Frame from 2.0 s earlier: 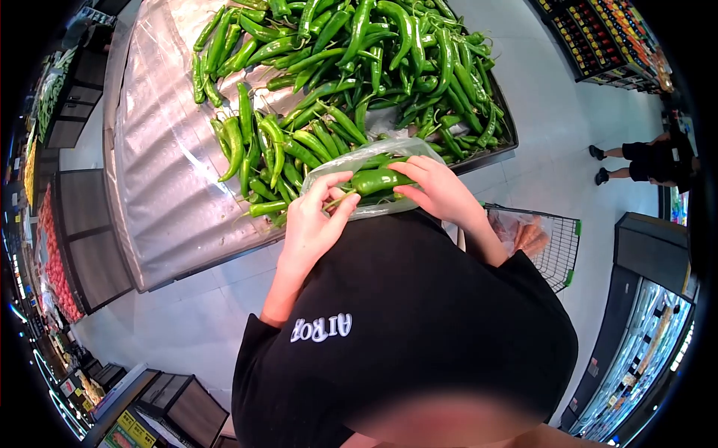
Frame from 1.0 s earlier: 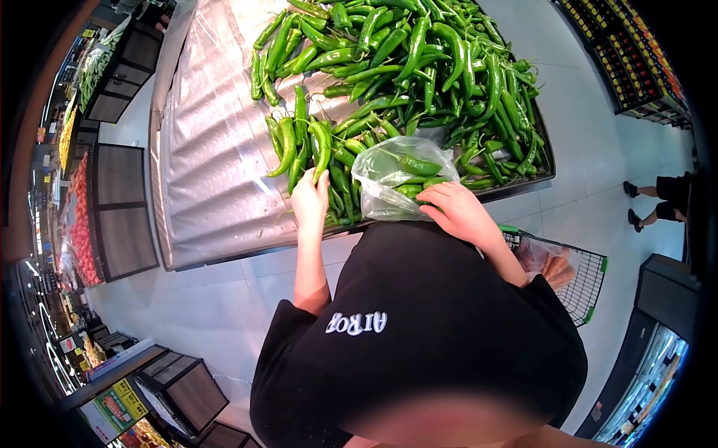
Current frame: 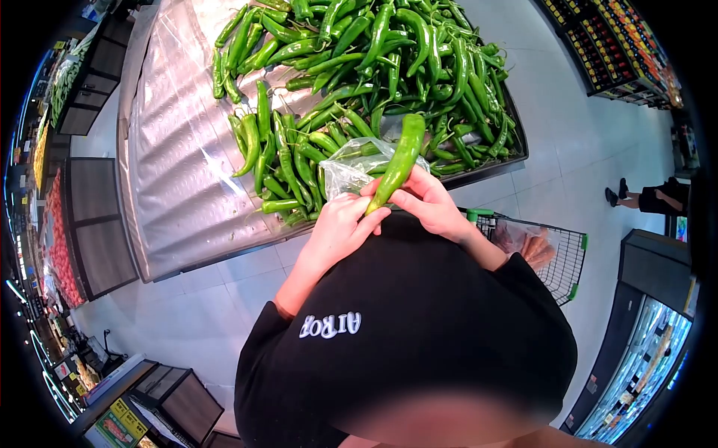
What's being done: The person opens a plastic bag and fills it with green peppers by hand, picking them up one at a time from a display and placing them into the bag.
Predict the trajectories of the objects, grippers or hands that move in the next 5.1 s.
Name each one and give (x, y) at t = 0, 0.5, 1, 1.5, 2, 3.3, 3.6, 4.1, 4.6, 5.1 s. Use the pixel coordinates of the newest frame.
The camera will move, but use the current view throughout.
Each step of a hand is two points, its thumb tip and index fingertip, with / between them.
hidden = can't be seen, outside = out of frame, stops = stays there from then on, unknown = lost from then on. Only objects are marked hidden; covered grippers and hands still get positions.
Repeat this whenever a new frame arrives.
clear plastic bag: (361, 170) (361, 170) (361, 170) (361, 170) (381, 179) (371, 177) (371, 169) (364, 172) (360, 183) (339, 188)
long curved green pepper: (401, 164) (355, 198) (353, 209) (378, 173) (416, 152) (388, 168) (372, 171) (351, 184) stops
left hand: (386, 215)/(383, 212) (356, 207)/(338, 177) (319, 186)/(318, 178) (322, 178)/(348, 163) (345, 190)/(348, 172) (316, 198)/(332, 178) (298, 203)/(306, 175) (310, 193)/(308, 173) (343, 208)/(327, 178) (261, 164)/(251, 152)
right hand: (394, 192)/(376, 177) (390, 201)/(385, 180) (396, 205)/(392, 192) (429, 158)/(437, 206) (457, 146)/(441, 143) (413, 157)/(418, 151) (454, 144)/(448, 144) (439, 158)/(445, 147) (413, 170)/(412, 144) (382, 194)/(382, 188)

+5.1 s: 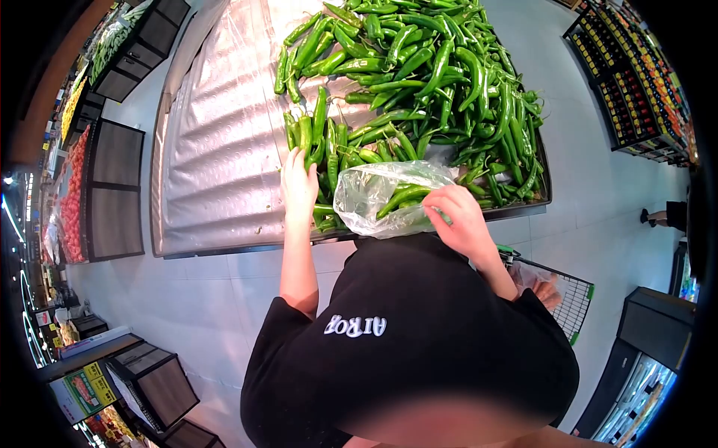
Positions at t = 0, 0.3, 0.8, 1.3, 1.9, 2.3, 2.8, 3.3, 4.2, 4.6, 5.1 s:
thick curved green pepper: (305, 138) (301, 143) (442, 159) (424, 193) (409, 190) (402, 199) (414, 231) (399, 211) (398, 202) stops
long-stemmed green pepper: hidden (302, 141) (302, 141) (302, 141) (302, 141) (302, 141) (302, 141) (302, 141) (302, 141) (300, 147) (385, 201)
left hand: (311, 164)/(303, 151) (299, 169)/(292, 158) (419, 223)/(420, 208) (389, 208)/(377, 170) (372, 203)/(359, 179) (366, 205)/(350, 189) (366, 220)/(369, 210) (375, 235)/(384, 229) (317, 178)/(307, 159) (302, 169)/(291, 156) (362, 206)/(353, 182)
right hand: (428, 211)/(430, 205) (427, 222)/(428, 218) (434, 200)/(426, 180) (450, 205)/(423, 219) (440, 224)/(440, 189) (436, 252)/(430, 231) (464, 195)/(452, 204) (432, 212)/(420, 200) (442, 208)/(443, 201) (435, 214)/(435, 209) (419, 218)/(425, 182)

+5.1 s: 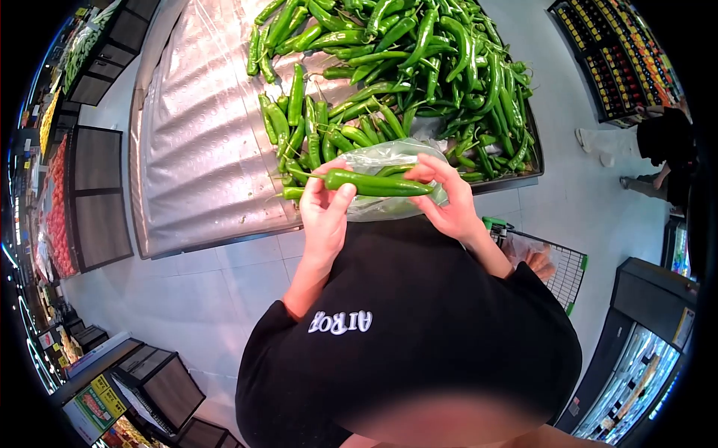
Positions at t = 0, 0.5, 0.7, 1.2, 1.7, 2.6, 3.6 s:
long-stemmed green pepper: (376, 185) (378, 174) (377, 173) (378, 186) (385, 193) (409, 180) (392, 185)
left hand: (349, 188)/(337, 162) (353, 175)/(347, 156) (350, 171)/(346, 153) (368, 189)/(360, 162) (375, 180)/(355, 157) (348, 176)/(343, 161) (346, 169)/(342, 153)
right hand: (411, 197)/(416, 159) (426, 177)/(422, 163) (420, 181)/(414, 165) (415, 186)/(410, 179) (434, 169)/(451, 220) (438, 166)/(432, 157) (429, 195)/(418, 168)

